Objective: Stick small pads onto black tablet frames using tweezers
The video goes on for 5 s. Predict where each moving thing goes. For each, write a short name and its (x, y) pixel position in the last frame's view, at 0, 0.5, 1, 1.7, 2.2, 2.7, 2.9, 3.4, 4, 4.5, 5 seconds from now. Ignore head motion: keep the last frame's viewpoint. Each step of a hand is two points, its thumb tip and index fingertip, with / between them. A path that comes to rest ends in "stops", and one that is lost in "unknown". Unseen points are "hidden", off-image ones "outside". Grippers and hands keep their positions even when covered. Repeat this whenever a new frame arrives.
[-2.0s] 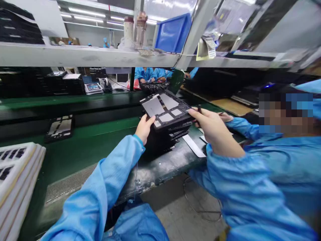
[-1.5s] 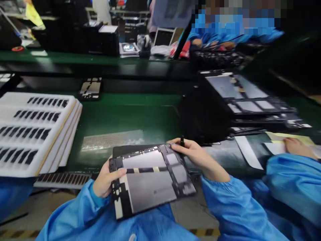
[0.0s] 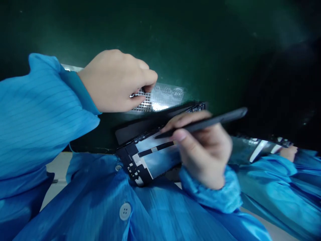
black tweezers: (202, 123) (172, 156) (191, 84) (189, 149) (194, 93) (193, 92) (239, 121) (229, 123) (191, 94) (232, 127) (188, 100)
left hand: (139, 94)/(142, 92) (137, 94)/(137, 89) (140, 95)/(135, 93) (138, 94)/(143, 92) (141, 88)/(139, 89) (139, 91)/(137, 89) (145, 92)/(139, 90) (151, 88)/(140, 87) (150, 90)/(139, 89) (152, 91)/(141, 86) (151, 89)/(139, 90)
right hand: (167, 129)/(172, 123) (146, 153)/(152, 148) (158, 101)/(162, 92) (158, 144)/(164, 144) (161, 110)/(167, 101) (162, 106)/(168, 100) (201, 115)/(208, 114) (183, 120)/(188, 115) (156, 110)/(164, 101) (197, 120)/(204, 120) (158, 116)/(163, 107)

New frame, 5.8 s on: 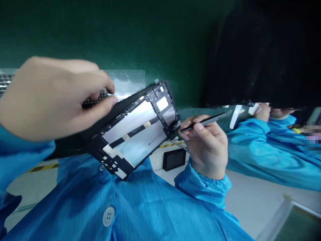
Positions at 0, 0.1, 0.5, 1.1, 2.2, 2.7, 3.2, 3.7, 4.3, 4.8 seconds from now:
black tablet frame: hidden hidden hidden hidden hidden outside (189, 108) (154, 158) (138, 140) (138, 140)
black tweezers: (203, 123) (204, 131) (205, 135) (215, 147) hidden hidden hidden (193, 109) (148, 53) (129, 48)
clear sheet of small pads: (75, 90) (61, 90) (61, 90) (61, 90) (61, 90) (71, 96) (71, 96) (66, 110) (95, 99) (85, 100)
right hand: (193, 123)/(194, 121) (190, 134)/(193, 130) (186, 133)/(190, 132) (200, 141)/(193, 144) unknown

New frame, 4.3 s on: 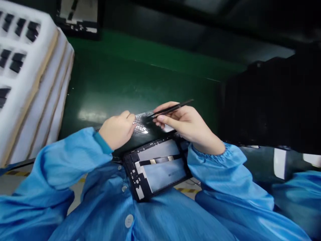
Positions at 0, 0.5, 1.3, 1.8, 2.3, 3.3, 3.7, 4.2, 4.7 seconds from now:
black tweezers: (170, 110) (159, 103) (168, 138) (161, 148) (160, 108) (174, 141) (161, 109) (198, 128) (194, 139)
clear sheet of small pads: (134, 125) (127, 125) (129, 125) stops
left hand: (133, 125)/(134, 124) (135, 122)/(138, 123) (138, 124)/(138, 122) (138, 123)/(138, 122) (137, 124)/(138, 123) (137, 123)/(140, 121) (137, 123)/(138, 122) (138, 122)/(140, 122) (140, 121)/(141, 120)
right hand: (154, 118)/(153, 114) (148, 115)/(149, 111) (157, 139)/(159, 134) (148, 147)/(148, 140) (146, 116)/(149, 114) (153, 140)/(154, 133) (147, 118)/(151, 115) (179, 127)/(183, 124) (176, 138)/(179, 133)

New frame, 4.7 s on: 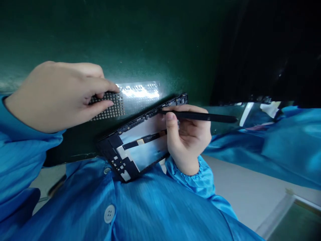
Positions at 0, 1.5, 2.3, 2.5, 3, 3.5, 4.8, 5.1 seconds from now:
black tablet frame: (144, 139) (144, 139) (144, 139) (144, 139) (158, 138) (161, 139) hidden hidden
black tweezers: (198, 116) (208, 113) (149, 72) (238, 98) (215, 152) (218, 169) hidden hidden
clear sheet of small pads: (93, 104) (92, 105) (90, 107) (88, 109) (101, 106) (101, 106) (75, 108) (82, 107)
left hand: (110, 97)/(113, 92) (110, 96)/(113, 88) (110, 95)/(114, 92) (123, 116)/(110, 100) (134, 149)/(120, 114) (138, 149)/(130, 116) (117, 114)/(112, 104) (123, 115)/(115, 104)
right hand: (169, 116)/(175, 108) (175, 110)/(180, 106) (123, 97)/(133, 87) (205, 107)/(204, 105) (194, 147)/(201, 145) (196, 155)/(192, 156) unknown

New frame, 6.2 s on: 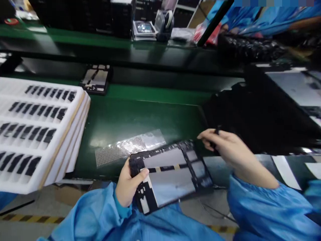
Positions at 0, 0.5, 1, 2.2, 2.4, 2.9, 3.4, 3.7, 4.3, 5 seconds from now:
black tablet frame: (170, 175) (154, 166) stops
black tweezers: (216, 137) (157, 129) (154, 130) (158, 153) (155, 132) (154, 134) (162, 160) (160, 161) (157, 157) (156, 154)
clear sheet of small pads: (130, 147) (137, 146) stops
left hand: (148, 166)/(145, 158) (141, 140)/(140, 141) (142, 140)/(141, 140) (138, 145)/(138, 141) (138, 145)/(138, 143) (138, 144)/(140, 143) (138, 144)/(139, 142) (139, 144)/(139, 143) (138, 145)/(135, 145) (139, 146)/(135, 144)
right hand: (207, 120)/(201, 127) (149, 137)/(149, 134) (146, 139)/(146, 137) (146, 160)/(144, 152) (146, 143)/(146, 139) (146, 144)/(147, 140) (150, 162)/(150, 157) (148, 164)/(147, 156) (145, 165)/(143, 157) (146, 162)/(143, 156)

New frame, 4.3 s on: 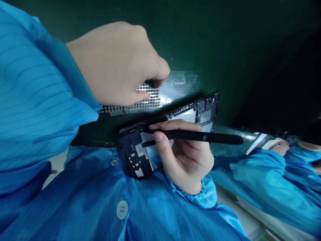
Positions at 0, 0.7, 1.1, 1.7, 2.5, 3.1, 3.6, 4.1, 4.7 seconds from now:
black tweezers: (196, 136) (194, 128) (195, 147) (213, 74) (257, 119) (231, 83) (214, 86) (265, 114) (210, 86)
left hand: (141, 90)/(135, 88) (142, 92)/(134, 86) (144, 87)/(133, 86) (145, 89)/(136, 88) (161, 92)/(147, 84) (166, 90)/(147, 87) (165, 88)/(144, 85) (155, 90)/(147, 78) (174, 89)/(138, 79)
right hand: (153, 136)/(159, 126) (156, 133)/(157, 124) (152, 142)/(155, 136) (172, 96)/(172, 85) (219, 111)/(226, 108) (184, 101)/(185, 94) (171, 103)/(172, 96) (216, 107)/(225, 103) (177, 102)/(175, 96)

